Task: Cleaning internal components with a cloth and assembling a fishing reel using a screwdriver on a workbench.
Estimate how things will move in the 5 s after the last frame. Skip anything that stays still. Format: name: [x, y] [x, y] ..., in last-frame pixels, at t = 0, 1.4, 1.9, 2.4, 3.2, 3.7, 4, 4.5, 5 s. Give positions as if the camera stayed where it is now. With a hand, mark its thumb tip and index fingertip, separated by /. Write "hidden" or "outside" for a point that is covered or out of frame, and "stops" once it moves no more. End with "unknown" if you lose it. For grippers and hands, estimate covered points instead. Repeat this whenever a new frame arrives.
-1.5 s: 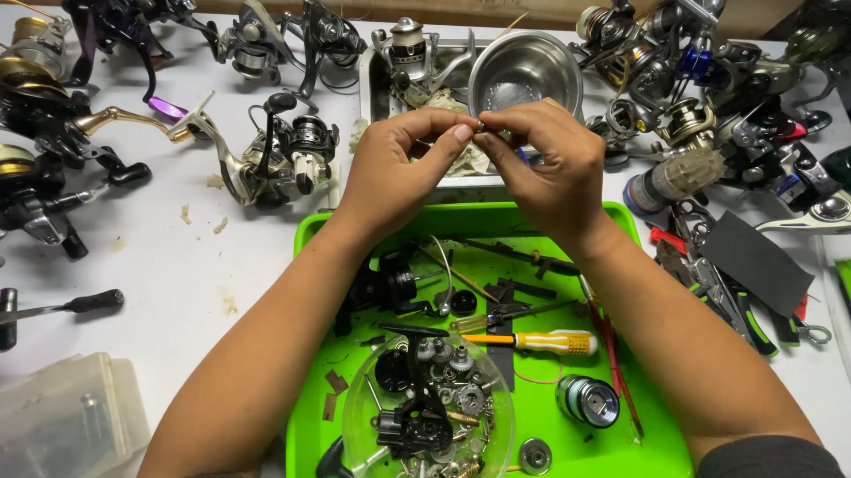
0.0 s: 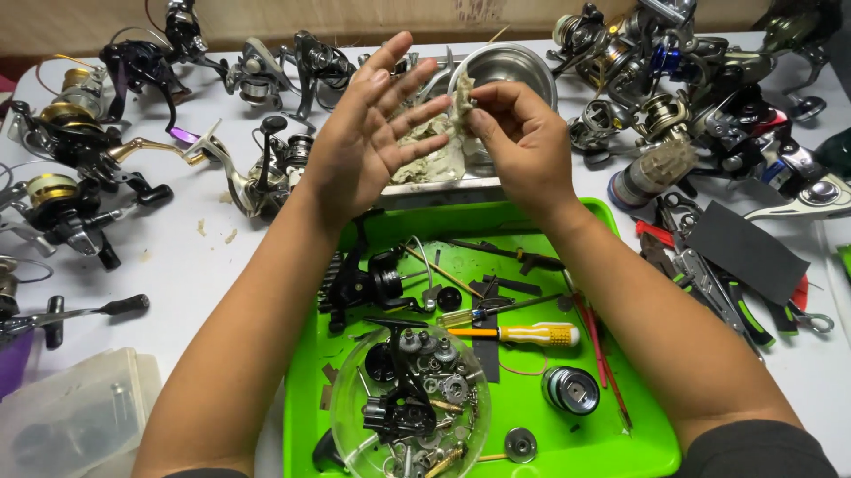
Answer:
crumpled stained cloth: [461, 104] [432, 126] [428, 116] [426, 130] [427, 149] [425, 155] [437, 145] [428, 156] [432, 159]
left hand: [388, 76]/[408, 40] [421, 133]/[418, 81] [427, 150]/[409, 88] [423, 151]/[428, 122] [413, 138]/[411, 108] [425, 149]/[423, 119] [424, 148]/[426, 116] [427, 142]/[430, 122] [412, 133]/[415, 131]
right hand: [470, 115]/[470, 98] [454, 129]/[452, 109] [430, 149]/[435, 136] [427, 153]/[432, 138] [446, 148]/[440, 115] [435, 156]/[431, 141] [447, 142]/[442, 139] [438, 149]/[434, 143] [430, 155]/[439, 139]

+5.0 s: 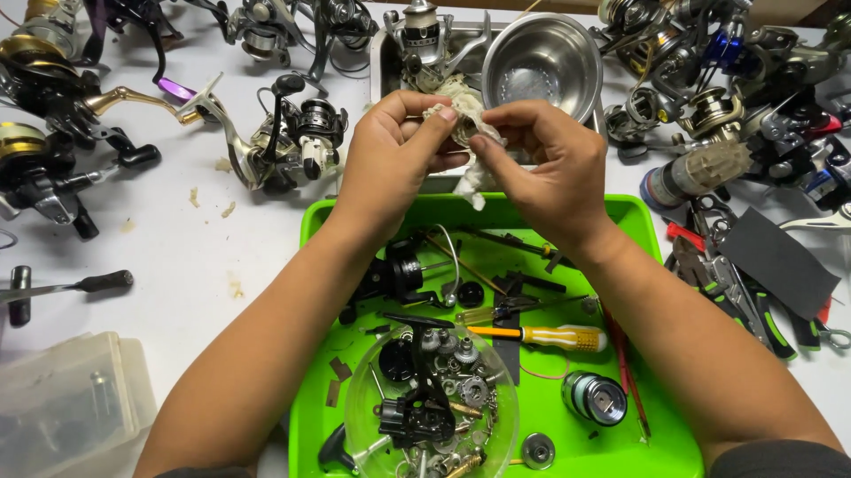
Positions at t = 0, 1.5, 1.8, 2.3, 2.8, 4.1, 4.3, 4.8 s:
crumpled stained cloth: [471, 143] [435, 111] [442, 115] [463, 103] [430, 175] [457, 119] [441, 127] [454, 130]
tiny dark metal reel part: hidden [514, 234] [449, 378] hidden hidden hidden hidden hidden
left hand: [452, 111]/[453, 109] [424, 84]/[425, 112] [425, 89]/[423, 115] [425, 93]/[442, 68] [378, 140]/[390, 26] [528, 254]/[531, 115] [520, 257]/[525, 124] [379, 131]/[361, 16]
right hand: [473, 139]/[486, 122] [508, 235]/[519, 230] [469, 395]/[450, 385] [489, 106]/[480, 89] [438, 187]/[432, 155] [481, 165]/[454, 119] [481, 154]/[490, 182] [445, 166]/[444, 148]

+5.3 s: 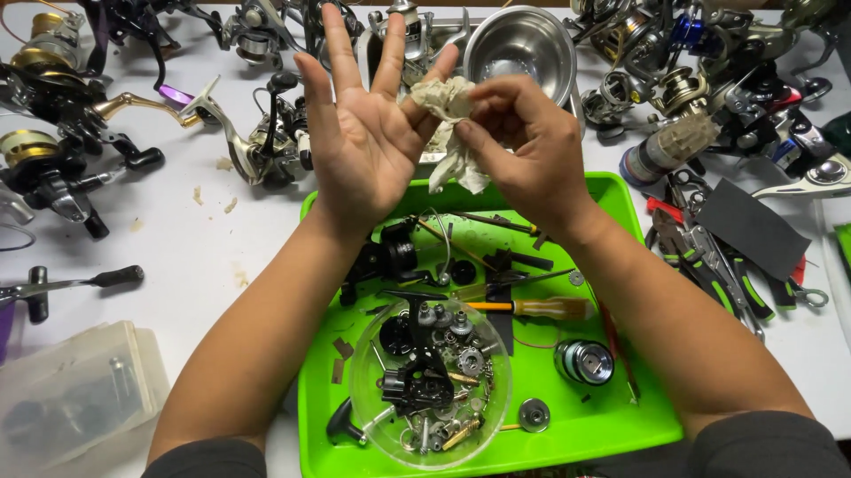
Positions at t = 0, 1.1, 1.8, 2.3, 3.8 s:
crumpled stained cloth: [447, 122] [417, 127] [498, 84] [440, 159] [429, 96]
left hand: [297, 65]/[325, 8] [339, 82]/[381, 17] [453, 155]/[485, 120] [479, 166]/[501, 131] [360, 63]/[392, 84]
right hand: [459, 127]/[469, 102] [420, 140]/[412, 124] [519, 65]/[511, 43] [452, 154]/[440, 146] [428, 131]/[427, 111]

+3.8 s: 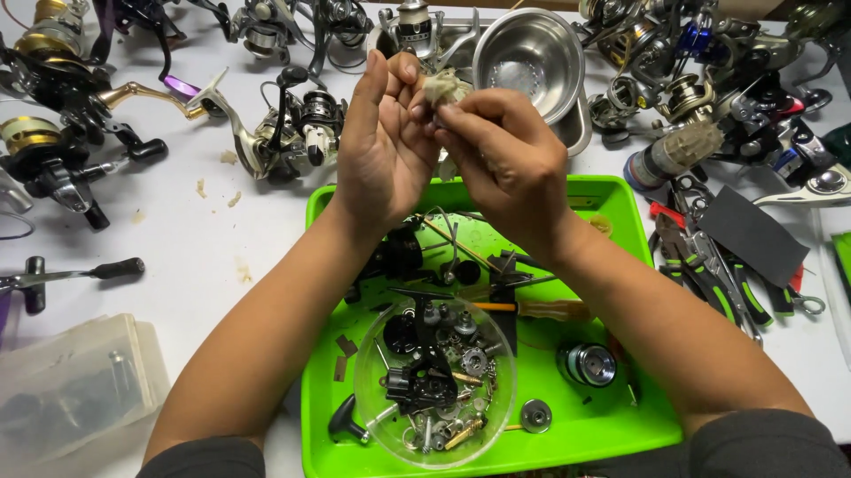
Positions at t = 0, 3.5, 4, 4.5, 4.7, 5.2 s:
crumpled stained cloth: [444, 93] hidden hidden hidden hidden [475, 95]
black reel body frame: [424, 366] [424, 366] [417, 371] [469, 325] [502, 302] [564, 173]
left hand: [376, 57]/[406, 80] [383, 211]/[384, 206] unknown
right hand: [441, 128]/[441, 108] [480, 200]/[458, 189] [449, 303]/[400, 314] [492, 272]/[483, 269] [526, 241]/[515, 246] [594, 130]/[590, 111]

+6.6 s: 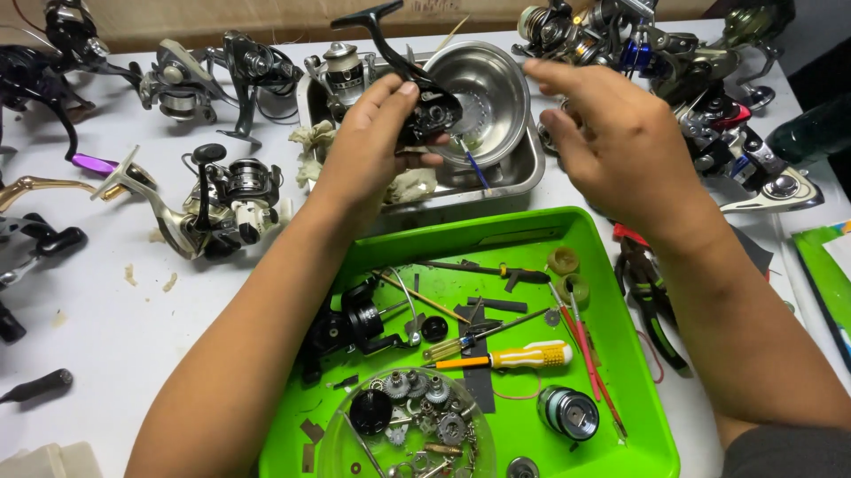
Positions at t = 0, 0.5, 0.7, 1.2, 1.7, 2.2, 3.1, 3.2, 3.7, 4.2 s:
black reel body frame: [420, 96] [413, 92] [413, 87] [450, 46] [442, 65] [436, 76] [439, 94] [441, 95] [444, 90] [445, 88]
small blue-handled brush: [472, 162] [466, 154] [474, 147] [491, 120] [485, 121] [514, 86] [500, 93] [492, 106] [495, 101] [500, 105]
left hand: [415, 91]/[417, 84] [409, 90]/[413, 97] [412, 92]/[410, 103] [454, 69]/[467, 34] [441, 82]/[430, 53] [433, 88]/[425, 67] [438, 101]/[438, 85] [441, 104]/[440, 86] [442, 104]/[436, 81] [437, 105]/[431, 77]
right hand: [551, 117]/[531, 71] [518, 185]/[462, 167] [492, 171]/[471, 151] [491, 106]/[489, 105] [487, 114]/[487, 112] [518, 81]/[514, 78] [495, 100]/[490, 92] [484, 107]/[477, 98] [495, 104]/[486, 97] [497, 107]/[488, 105]

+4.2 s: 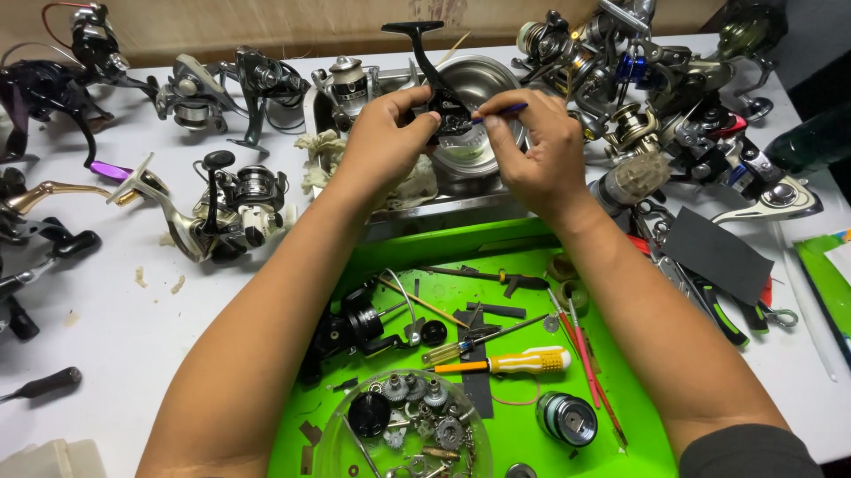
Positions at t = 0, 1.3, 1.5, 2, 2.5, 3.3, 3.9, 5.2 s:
small blue-handled brush: [495, 113] [488, 114] [506, 100] [484, 139] [489, 137] [523, 92] [495, 110] [492, 110]
right hand: [492, 115]/[483, 113] [475, 118]/[472, 115] [500, 105]/[493, 102] [489, 129]/[485, 130] [493, 126]/[490, 127] [522, 93]/[516, 91] [487, 116]/[483, 108] [489, 116]/[482, 110]

